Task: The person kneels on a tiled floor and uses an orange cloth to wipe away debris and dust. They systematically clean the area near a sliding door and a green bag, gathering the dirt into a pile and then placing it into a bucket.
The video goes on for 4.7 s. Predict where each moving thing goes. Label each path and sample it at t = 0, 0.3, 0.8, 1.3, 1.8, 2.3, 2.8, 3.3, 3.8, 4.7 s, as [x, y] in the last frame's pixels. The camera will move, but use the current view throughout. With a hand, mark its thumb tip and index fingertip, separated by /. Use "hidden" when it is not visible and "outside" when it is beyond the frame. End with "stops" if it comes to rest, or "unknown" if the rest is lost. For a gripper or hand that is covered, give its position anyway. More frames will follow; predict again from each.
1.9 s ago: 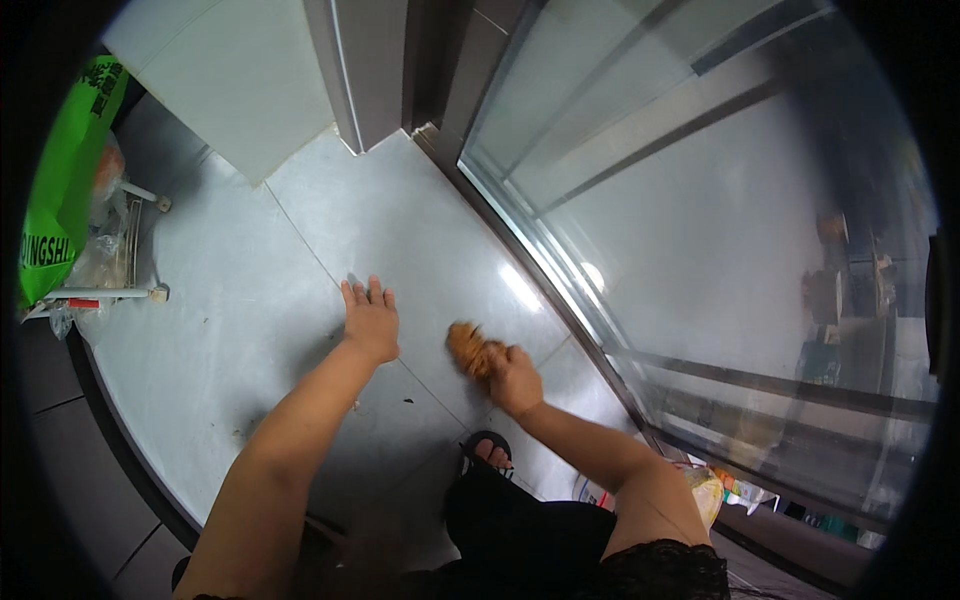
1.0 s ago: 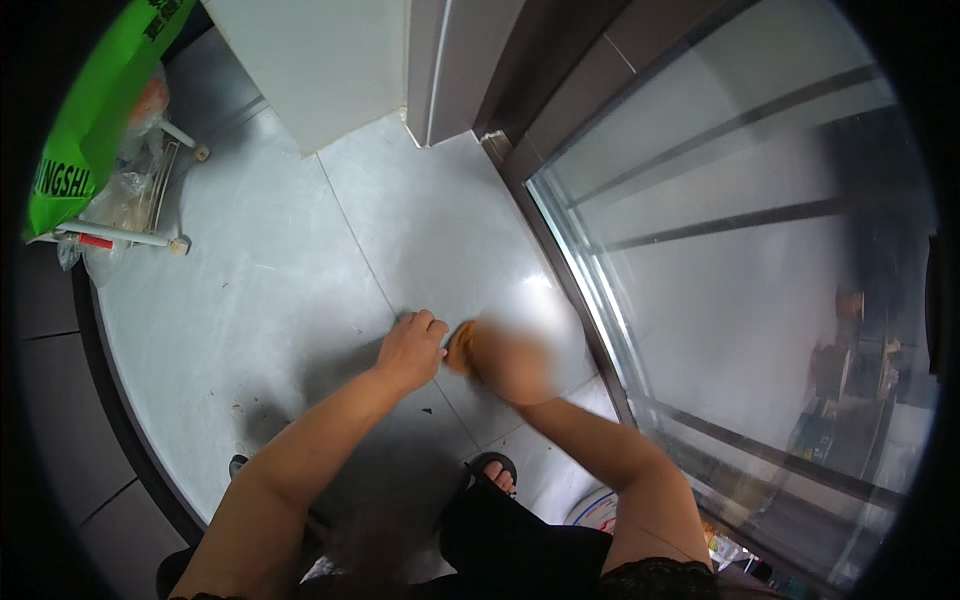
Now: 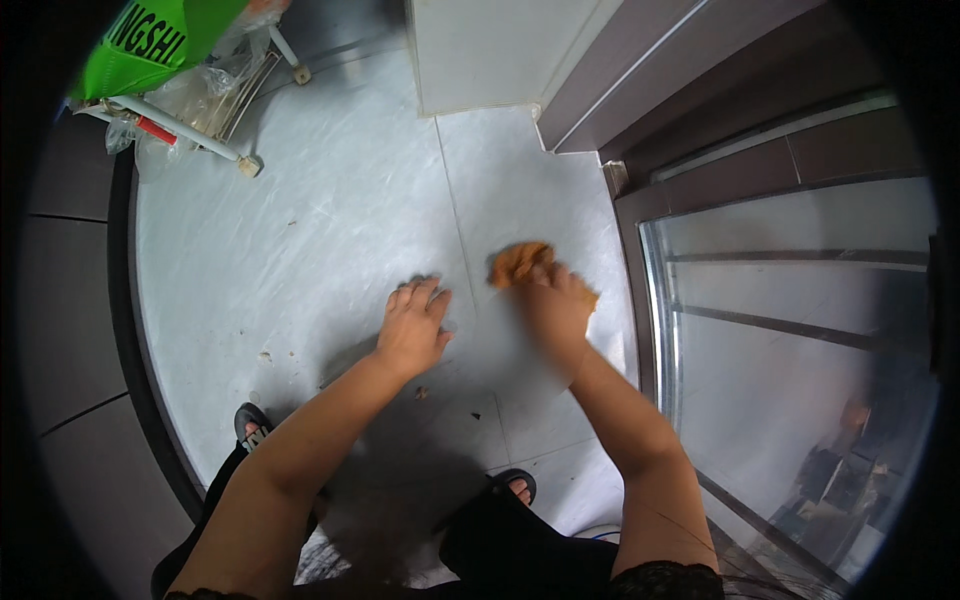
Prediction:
orange cloth: [528, 270] [555, 227] [453, 248] [429, 187] [503, 5] outside [515, 112] [462, 71] outside [445, 53]
left hand: [447, 333]/[447, 293] [398, 312]/[385, 260] [381, 325]/[369, 262] [376, 301]/[369, 266] [376, 297]/[371, 263] [386, 304]/[379, 261] [385, 306]/[378, 261] [386, 300]/[375, 259] [387, 295]/[381, 261] [390, 309]/[382, 257]
right hand: [532, 294]/[543, 269] [569, 250]/[573, 238] [477, 253]/[475, 240] [452, 194]/[444, 186] [494, 39]/[511, 14] outside [533, 111]/[546, 89] [485, 81]/[487, 56] outside [428, 68]/[439, 47]

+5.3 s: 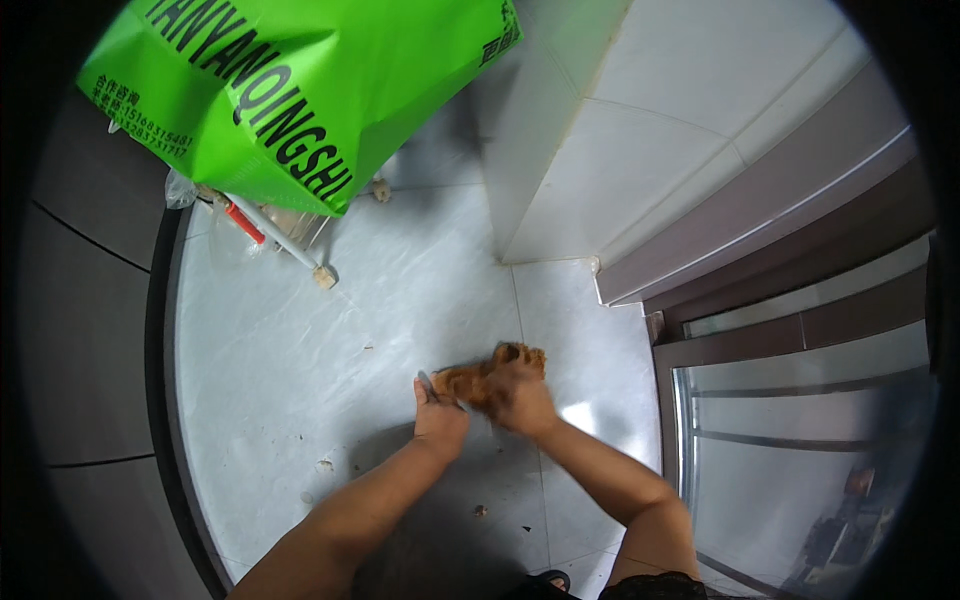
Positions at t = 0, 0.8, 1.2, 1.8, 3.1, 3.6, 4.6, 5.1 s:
orange cloth: [489, 375] [552, 297] [525, 389] [574, 372] [455, 301] [407, 434] [494, 480] [557, 466]
left hand: [452, 434]/[449, 388] [445, 425]/[441, 388] [451, 444]/[446, 384] [534, 397]/[542, 372] [388, 300]/[397, 295] [348, 449]/[364, 443] [414, 462]/[442, 458] [490, 475]/[509, 470]
right hand: [500, 375]/[497, 360] [553, 324]/[562, 302] [532, 416]/[522, 397] [578, 377]/[589, 355] [502, 315]/[497, 296] [451, 461]/[437, 446] [543, 480]/[533, 461] [579, 504]/[585, 481]

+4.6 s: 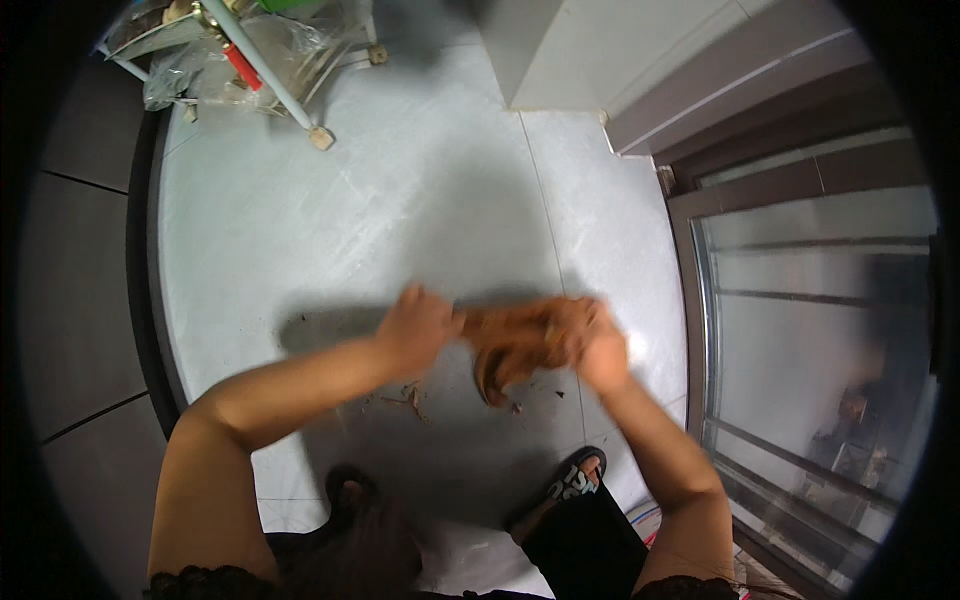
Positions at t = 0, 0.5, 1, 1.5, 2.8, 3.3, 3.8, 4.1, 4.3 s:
orange cloth: [522, 339] [582, 325] [634, 284] [609, 403] [659, 436] [625, 451] [613, 419] [661, 378] [634, 408]
left hand: [431, 329]/[461, 321] [513, 339]/[533, 332] [597, 251]/[605, 248] [587, 380]/[588, 375] [635, 425]/[660, 414] [583, 422]/[609, 405] [558, 397]/[578, 369] [541, 375]/[548, 335] [541, 378]/[546, 334]
right hand: [574, 335]/[562, 312] [608, 370]/[613, 342] [649, 279]/[654, 254] [619, 411]/[631, 402] [642, 465]/[657, 459] [615, 458]/[643, 443] [609, 434]/[621, 420] [655, 399]/[666, 384] [652, 408]/[665, 399]

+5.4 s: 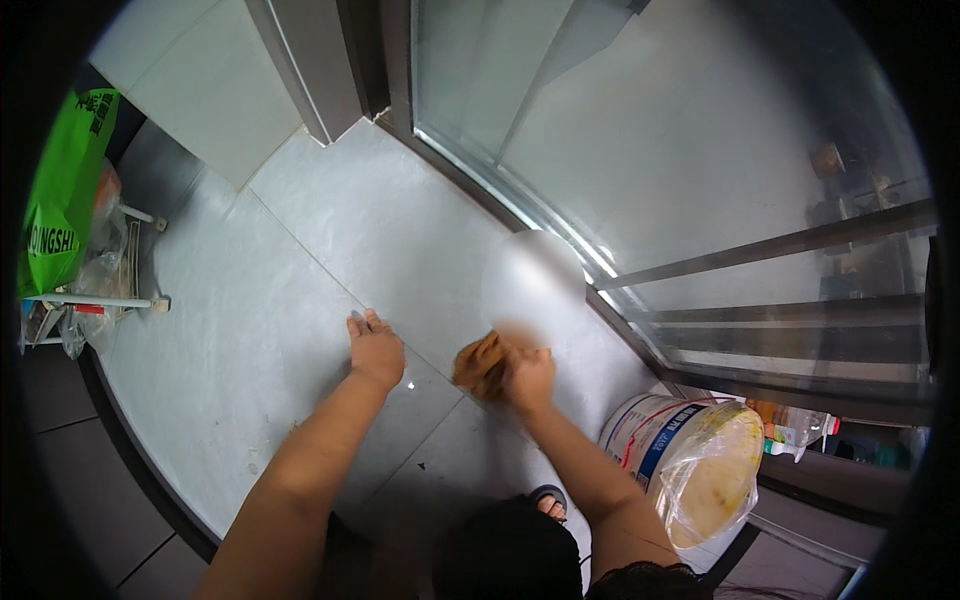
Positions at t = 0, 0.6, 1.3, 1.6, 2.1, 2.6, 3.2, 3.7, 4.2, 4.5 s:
orange cloth: [483, 366] [478, 348] [477, 387] [541, 414] [453, 296] [361, 319] [380, 395] [385, 349] [386, 411] [362, 318]
left hand: [401, 362]/[380, 322] [390, 346]/[386, 337] [381, 357]/[378, 319] [394, 372]/[394, 334] [326, 353]/[311, 329] [379, 467]/[374, 444] [390, 466]/[382, 436] [315, 479]/[307, 461] [344, 484]/[338, 446] [353, 465]/[342, 429]
right hand: [509, 343]/[505, 327] [505, 358]/[497, 334] [495, 406]/[490, 382] [525, 437]/[530, 416] [454, 316]/[448, 294] [378, 322]/[357, 306] [405, 409]/[382, 405] [411, 360]/[389, 341] [393, 394]/[367, 383] [389, 335]/[364, 315]

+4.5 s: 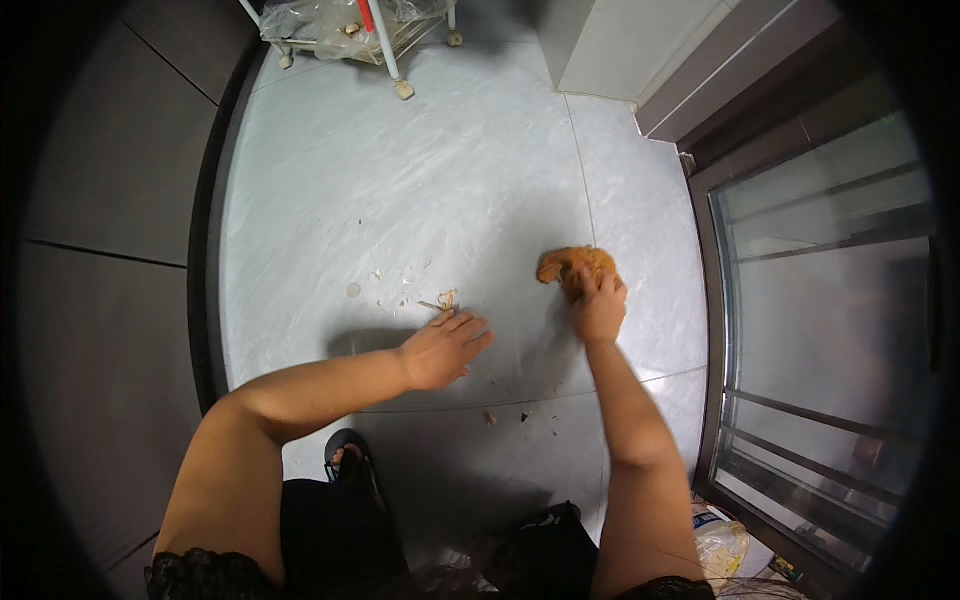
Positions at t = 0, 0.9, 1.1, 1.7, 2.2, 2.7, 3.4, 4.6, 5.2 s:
orange cloth: [578, 270] [477, 261] [487, 292] [630, 241] [528, 232] [417, 192] [408, 321] [445, 305] [356, 165]
left hand: [464, 371]/[490, 335] [458, 335]/[461, 330] [462, 309]/[467, 305] [364, 335]/[367, 323] [372, 367]/[372, 363] [386, 378]/[389, 362] [372, 338]/[364, 313] [445, 314]/[452, 296] [311, 204]/[327, 185]
right hand: [583, 300]/[582, 269] [490, 298]/[479, 279] [484, 322]/[488, 297] [638, 249]/[650, 243] [535, 231]/[538, 233] [421, 212]/[413, 198] [416, 348]/[406, 329] [484, 323]/[474, 326] [397, 198]/[374, 186]

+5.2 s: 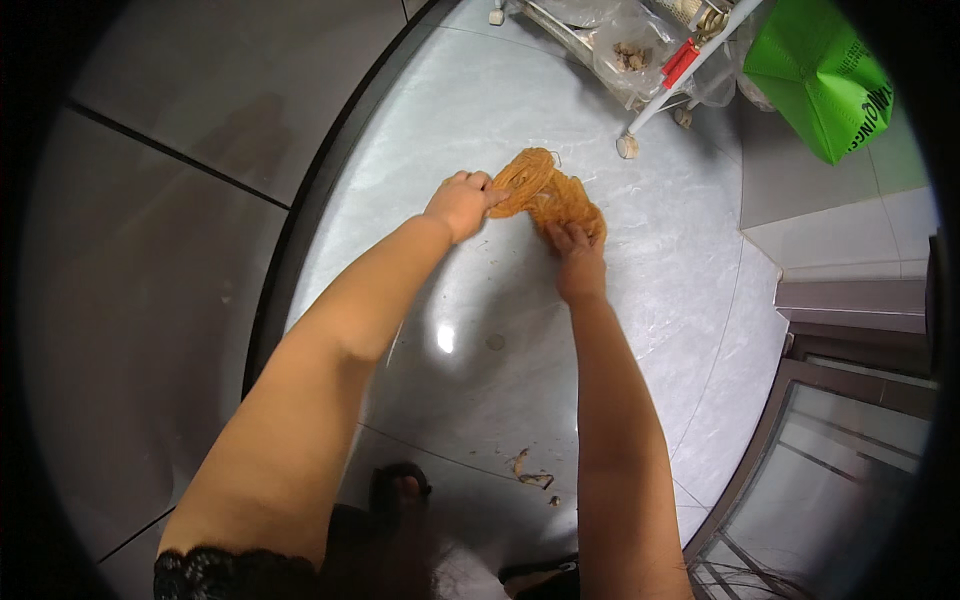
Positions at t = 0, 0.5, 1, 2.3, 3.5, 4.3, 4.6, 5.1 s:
orange cloth: [546, 195] [501, 392] [534, 330] [518, 370] [472, 316] [465, 348] [463, 348] [452, 390]
left hand: [477, 208]/[504, 197] [435, 416]/[445, 411] [523, 338]/[533, 306] [530, 388]/[559, 391] [497, 339]/[507, 298] [491, 354]/[488, 347] [496, 360]/[494, 347] [482, 404]/[493, 394]
right hand: [569, 255]/[551, 228] [528, 445]/[506, 426] [591, 337]/[588, 313] unknown

